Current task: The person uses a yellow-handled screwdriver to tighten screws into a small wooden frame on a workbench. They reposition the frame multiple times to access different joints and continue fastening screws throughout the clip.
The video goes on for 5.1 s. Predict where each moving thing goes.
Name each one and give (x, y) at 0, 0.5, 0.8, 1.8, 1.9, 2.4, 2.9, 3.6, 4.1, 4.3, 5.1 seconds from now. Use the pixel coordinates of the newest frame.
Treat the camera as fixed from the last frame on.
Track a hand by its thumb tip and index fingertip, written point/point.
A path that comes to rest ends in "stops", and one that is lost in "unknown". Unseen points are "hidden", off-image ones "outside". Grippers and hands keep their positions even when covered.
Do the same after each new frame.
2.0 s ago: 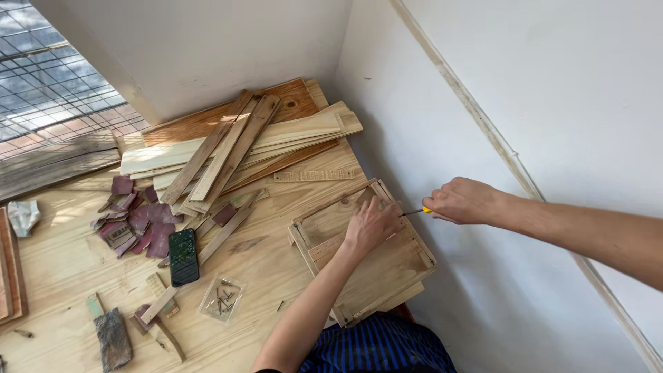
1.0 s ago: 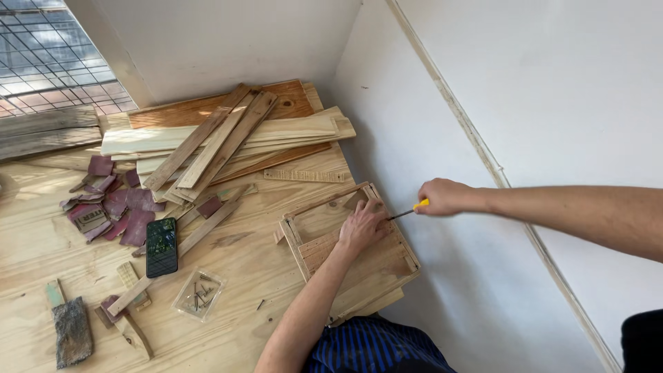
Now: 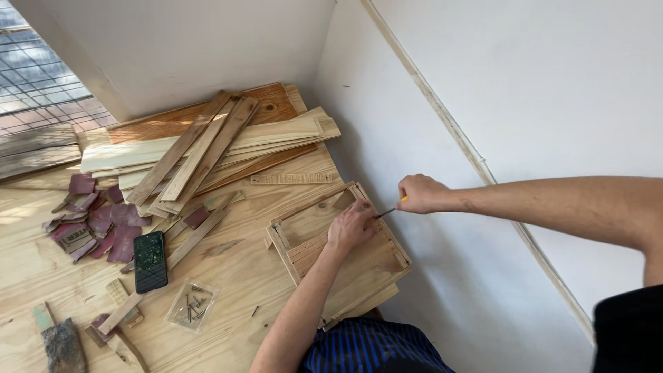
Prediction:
right hand: (399, 205)/(408, 206) (399, 209)/(411, 208) (397, 206)/(396, 201) (405, 204)/(396, 204) (395, 203)/(400, 198) (402, 203)/(402, 198) (395, 205)/(400, 201) (401, 210)/(407, 207) (403, 208)/(408, 208) (409, 216)/(409, 209) (398, 208)/(412, 209)

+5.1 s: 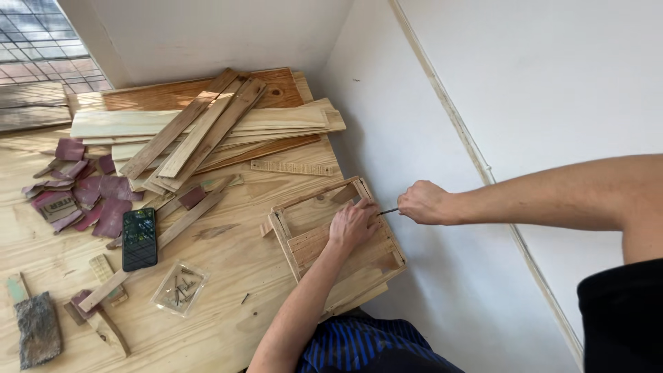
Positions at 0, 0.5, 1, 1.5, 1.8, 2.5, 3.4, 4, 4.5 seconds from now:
yellow-handled screwdriver: (398, 209) (403, 205) (402, 213) (400, 213) (396, 211) (404, 206) (423, 210) (428, 214) (417, 232)
left hand: (378, 229)/(377, 211) (374, 226)/(374, 210) (378, 228)/(377, 210) (378, 230)/(377, 210) (379, 230)/(376, 211) (378, 228)/(376, 211) (370, 216)/(358, 215) (327, 251)/(317, 235) (209, 302)/(208, 302)
right hand: (402, 208)/(415, 211) (406, 213)/(420, 209) (404, 214)/(418, 223) (399, 212)/(418, 217) (404, 213)/(415, 214) (401, 189)/(407, 195) (411, 203)/(408, 206) (430, 219)/(425, 215) (423, 238)/(415, 237)

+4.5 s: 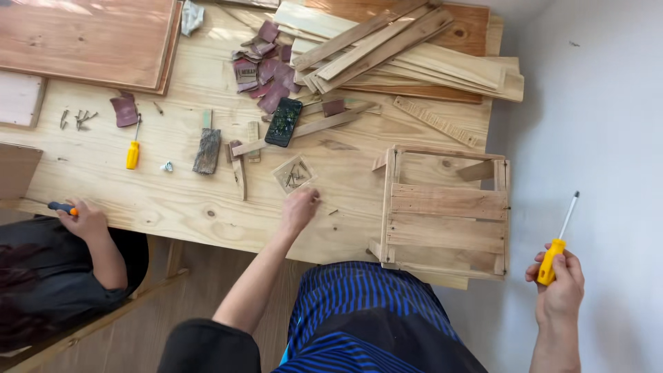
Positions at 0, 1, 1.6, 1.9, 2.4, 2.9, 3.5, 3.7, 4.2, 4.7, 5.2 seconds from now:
yellow-handled screwdriver: (557, 245) (547, 273) (485, 275) (456, 282) (446, 287) (436, 289) (433, 287) (433, 285) (429, 277) (425, 280) (421, 278)
small metal screw: (316, 199) (367, 180) (397, 191) hidden hidden hidden hidden hidden hidden hidden hidden
left hand: (316, 198)/(315, 197) (381, 182)/(383, 177) (398, 193)/(402, 187) (400, 195)/(402, 191) (403, 200)/(403, 194) (401, 198)/(401, 194) (399, 197)/(401, 194) (400, 195)/(400, 192) (407, 198)/(402, 189) (406, 192)/(397, 188) (401, 198)/(404, 191)
right hand: (562, 255)/(551, 248) (549, 283)/(541, 275) (485, 286)/(480, 279) (455, 295)/(451, 285) (442, 301)/(439, 291) (433, 303)/(429, 292) (431, 301)/(427, 290) (429, 298)/(426, 288) (426, 290)/(421, 280) (423, 293)/(419, 283) (418, 292)/(415, 282)

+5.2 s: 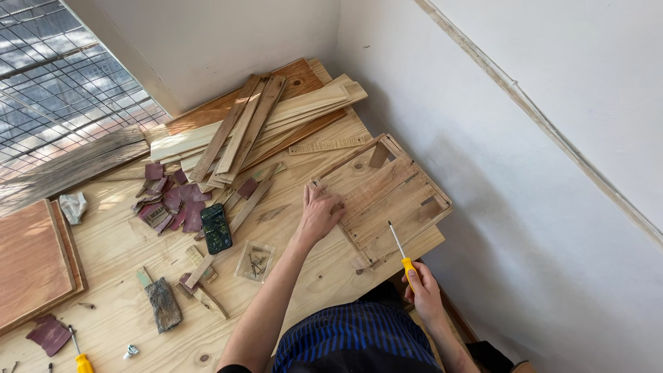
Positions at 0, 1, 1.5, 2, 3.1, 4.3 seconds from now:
yellow-handled screwdriver: (405, 259) (369, 190) stops
right hand: (411, 270)/(404, 266) (361, 212)/(370, 195) (359, 211)/(367, 195) (360, 212)/(368, 196) (360, 211)/(368, 195) (373, 191)/(372, 191)

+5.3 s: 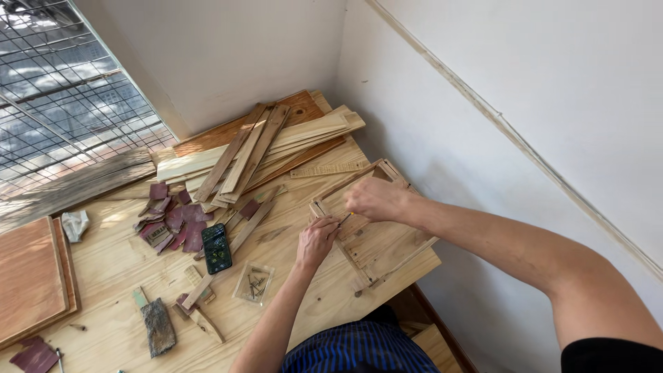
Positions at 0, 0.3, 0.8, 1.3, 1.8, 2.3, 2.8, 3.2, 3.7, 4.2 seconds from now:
right hand: (357, 211)/(358, 211) (350, 217)/(356, 209) (344, 209)/(344, 210) (356, 210)/(347, 206) (359, 211)/(351, 200) (357, 211)/(352, 203) (358, 213)/(359, 215) (354, 211)/(364, 212) (358, 213)/(354, 208) (361, 208)/(337, 211)

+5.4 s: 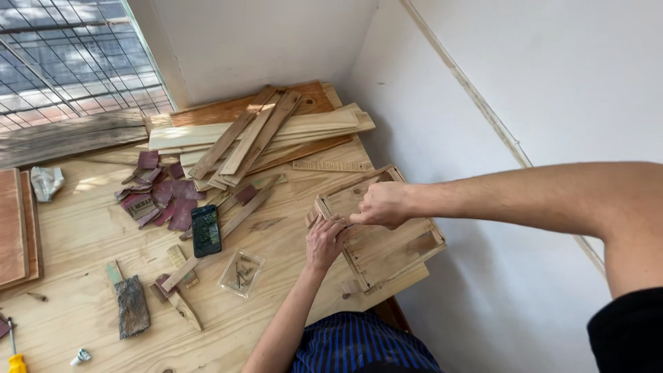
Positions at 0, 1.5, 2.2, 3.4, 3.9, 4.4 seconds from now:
yellow-handled screwdriver: (355, 222) (351, 220) (354, 216) (363, 210) (357, 216) (357, 219)
left hand: (348, 231)/(345, 231) (348, 229)/(346, 227) (348, 229)/(346, 227) (351, 233)/(349, 218) (354, 236)/(344, 218) (357, 237)/(337, 210)
right hand: (380, 217)/(361, 216) (361, 216)/(363, 209) (363, 207)/(369, 211) (367, 215)/(369, 207) (376, 209)/(364, 211) (381, 212)/(364, 212)

